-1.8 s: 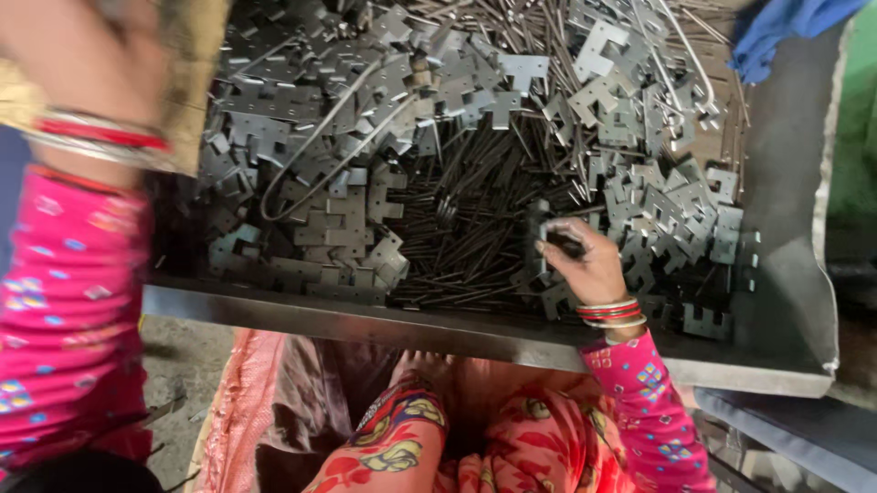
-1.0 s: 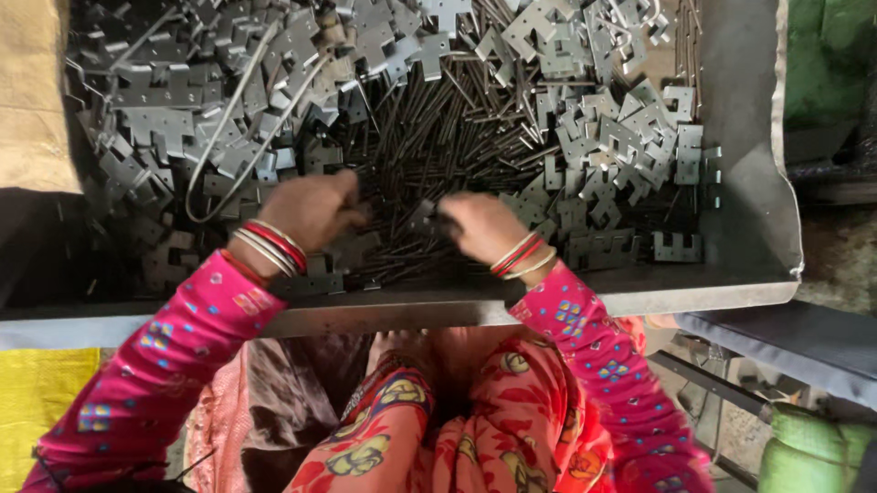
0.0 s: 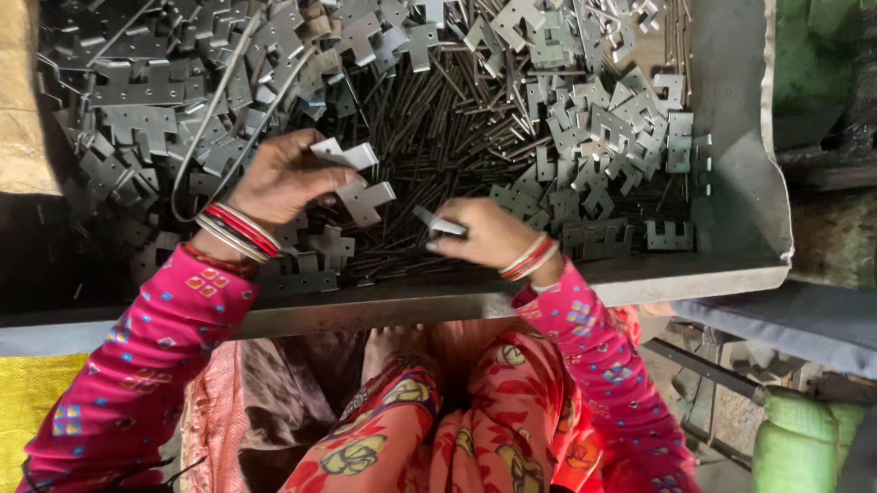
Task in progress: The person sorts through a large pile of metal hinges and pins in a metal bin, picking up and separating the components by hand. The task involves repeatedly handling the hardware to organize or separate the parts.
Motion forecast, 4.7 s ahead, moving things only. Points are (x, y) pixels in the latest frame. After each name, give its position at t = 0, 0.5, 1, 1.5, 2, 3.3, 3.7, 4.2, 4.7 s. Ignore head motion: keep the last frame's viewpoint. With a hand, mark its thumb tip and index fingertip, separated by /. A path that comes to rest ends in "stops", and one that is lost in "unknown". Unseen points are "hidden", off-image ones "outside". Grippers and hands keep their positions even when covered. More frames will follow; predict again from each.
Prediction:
notched steel hinge leaf: (438, 220) (529, 189) (388, 172) hidden hidden hidden hidden hidden hidden
two-tab steel hinge leaf: (355, 181) (363, 169) (381, 183) hidden hidden hidden hidden hidden hidden
notched steel hinge leaf: hidden hidden hidden (503, 159) (577, 129) (403, 210) (489, 170) (355, 171) hidden
two-tab steel hinge leaf: hidden hidden hidden hidden hidden (345, 181) (306, 143) (348, 179) hidden
left hand: (345, 175)/(339, 161) (368, 161)/(375, 142) (366, 206)/(372, 173) outside (258, 179)/(266, 160) (325, 157)/(327, 150) (299, 130)/(288, 105) (332, 198)/(331, 154) outside
right hand: (441, 248)/(438, 229) (524, 165)/(509, 152) (482, 211)/(502, 188) (538, 174)/(540, 138) (576, 166)/(581, 123) (407, 232)/(403, 211) (472, 159)/(447, 146) (471, 213)/(486, 182) (519, 211)/(534, 184)

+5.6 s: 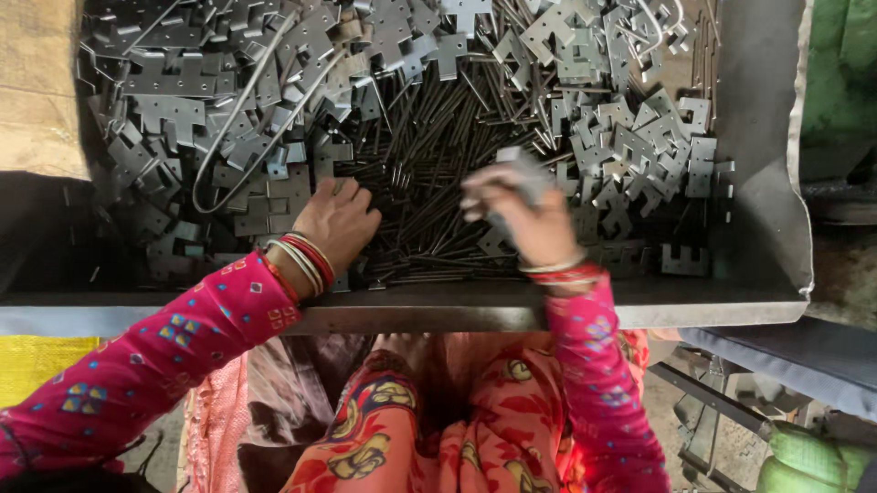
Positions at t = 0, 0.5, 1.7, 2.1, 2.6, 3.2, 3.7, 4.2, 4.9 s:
notched steel hinge leaf: (518, 185) (406, 255) (384, 160) (409, 174) (369, 118) hidden hidden hidden hidden
two-tab steel hinge leaf: (330, 164) hidden (379, 173) (406, 180) (369, 122) hidden hidden hidden hidden
notched steel hinge leaf: (496, 238) (496, 238) (496, 238) (474, 234) (491, 199) (496, 169) (549, 168) (380, 245) (418, 191)
left hand: (357, 230)/(359, 222) (356, 227)/(355, 208) (373, 184)/(376, 151) (392, 194)/(397, 167) (311, 159)/(337, 111) (5, 31)/outside (327, 189)/(299, 188) (315, 199)/(300, 197) (309, 187)/(305, 186)
right hand: (487, 195)/(477, 188) (428, 258)/(420, 247) (517, 219)/(528, 204) (514, 231)/(527, 210) (523, 186)/(539, 182) (554, 161)/(561, 151) (620, 115)/(554, 118) (407, 239)/(389, 224) (413, 207)/(421, 184)

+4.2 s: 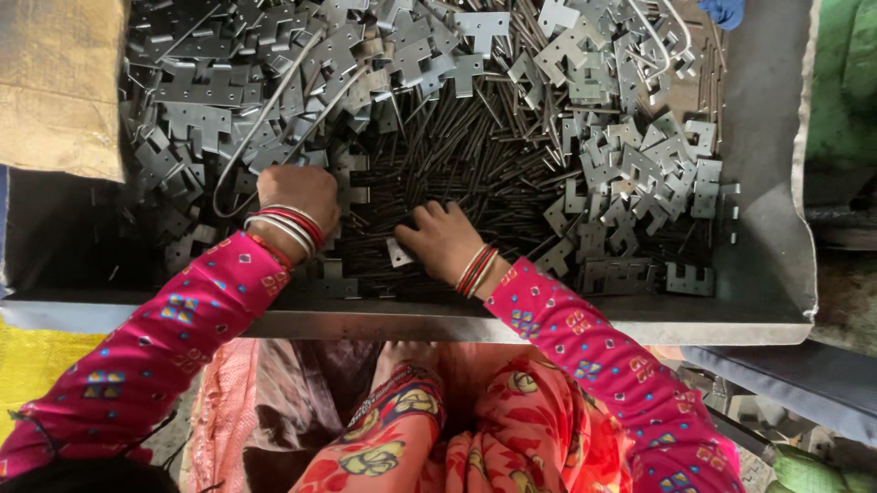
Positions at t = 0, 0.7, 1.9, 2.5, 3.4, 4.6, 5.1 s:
notched steel hinge leaf: (400, 251) (443, 199) (467, 152) (444, 169) hidden hidden hidden
notched steel hinge leaf: hidden hidden hidden hidden (575, 144) (430, 186) (412, 201)
two-tab steel hinge leaf: hidden hidden hidden hidden hidden (345, 142) (361, 159)
left hand: (333, 206)/(318, 203) (327, 194)/(324, 193) (422, 197)/(421, 151) (408, 190)/(420, 156) (303, 119)/(302, 104) (346, 132)/(347, 118) (358, 148)/(363, 139)
right hand: (420, 248)/(404, 233) (429, 217)/(438, 195) (433, 164)/(428, 148) (571, 160)/(593, 149) (621, 135)/(620, 134) (441, 206)/(437, 183) (437, 209)/(423, 192)

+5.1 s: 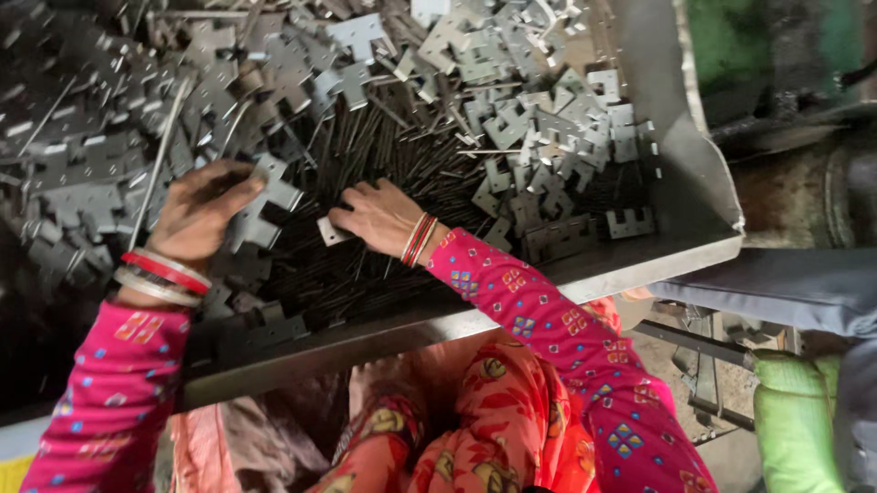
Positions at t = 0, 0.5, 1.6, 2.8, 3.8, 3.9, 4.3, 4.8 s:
notched steel hinge leaf: (333, 229) (437, 160) outside hidden hidden hidden hidden hidden
two-tab steel hinge leaf: (263, 203) (242, 193) hidden hidden hidden hidden hidden hidden
notched steel hinge leaf: hidden hidden (497, 124) (360, 208) (378, 194) (331, 184) (117, 120) hidden
two-tab steel hinge leaf: hidden hidden hidden (263, 181) (304, 191) (324, 208) (104, 127) hidden
left hand: (256, 193)/(261, 182) (219, 168)/(242, 160) outside (237, 169)/(224, 169) (313, 218)/(295, 177) (332, 235)/(311, 192) (98, 196)/(74, 157) outside
right hand: (361, 230)/(341, 217) (419, 129)/(401, 135) (533, 101)/(528, 101) (352, 221)/(368, 213) (372, 173)/(356, 169) (335, 189)/(326, 177) (445, 188)/(469, 174) (484, 192)/(499, 179)

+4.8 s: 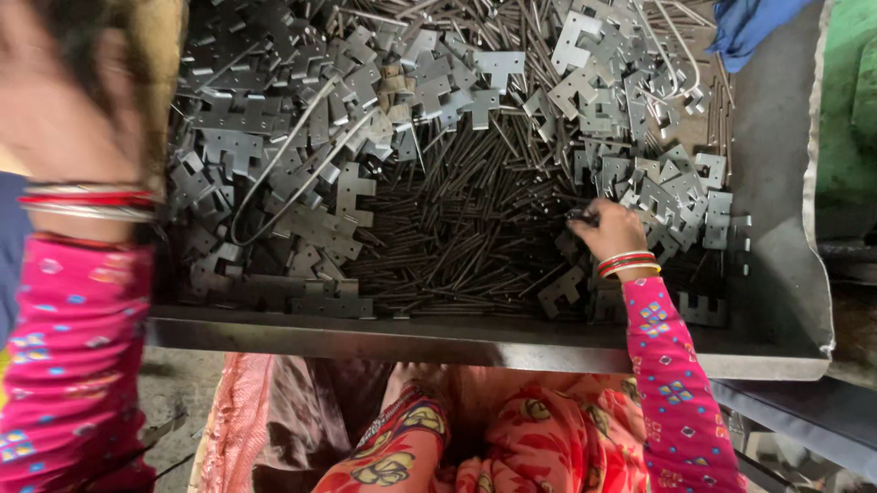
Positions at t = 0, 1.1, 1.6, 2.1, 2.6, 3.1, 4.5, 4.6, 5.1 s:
notched steel hinge leaf: (581, 219) (452, 242) (453, 235) (563, 200) (549, 196) (440, 177) hidden hidden hidden
two-tab steel hinge leaf: (354, 194) hidden (405, 189) (369, 132) (405, 163) (423, 183) hidden hidden hidden
notched steel hinge leaf: hidden hidden hidden hidden hidden hidden (559, 223) (601, 219) (479, 230)
two-tab steel hinge leaf: hidden hidden hidden hidden hidden hidden (323, 237) (328, 238) (349, 241)
left hand: (142, 84)/(97, 45) (362, 195)/(374, 177) (398, 181)/(401, 170) (354, 141)/(355, 115) (407, 169)/(402, 146) (412, 199)/(416, 177) (307, 170)/(310, 154) (336, 222)/(343, 199) (341, 249)/(345, 210)
right hand: (569, 224)/(586, 216) (462, 251)/(461, 229) (447, 253)/(457, 229) (570, 162)/(564, 163) (538, 177)/(520, 167) (477, 212)/(486, 183) (575, 219)/(582, 194) (658, 208)/(639, 186) (471, 243)/(475, 229)

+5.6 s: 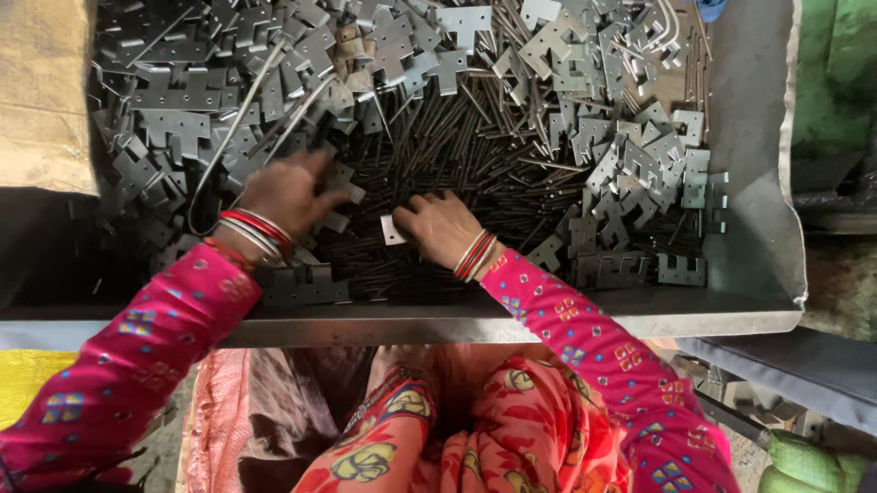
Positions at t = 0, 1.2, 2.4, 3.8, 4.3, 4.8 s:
notched steel hinge leaf: (393, 229) (414, 157) hidden hidden hidden hidden
two-tab steel hinge leaf: (337, 196) (405, 168) hidden hidden hidden hidden
notched steel hinge leaf: hidden hidden hidden (404, 232) (480, 180) (489, 215)
two-tab steel hinge leaf: hidden hidden hidden (343, 179) (328, 189) (334, 197)
steel hinge pin: hidden hidden hidden hidden (429, 225) (467, 231)
left hand: (341, 198)/(319, 173) (394, 193)/(387, 157) (112, 85)/(102, 48) (339, 166)/(329, 155) (313, 134)/(315, 143) (323, 158)/(332, 164)
right hand: (417, 238)/(408, 223) (416, 165)/(404, 159) (569, 241)/(586, 215) (415, 241)/(415, 232) (458, 198)/(457, 191) (469, 200)/(449, 193)

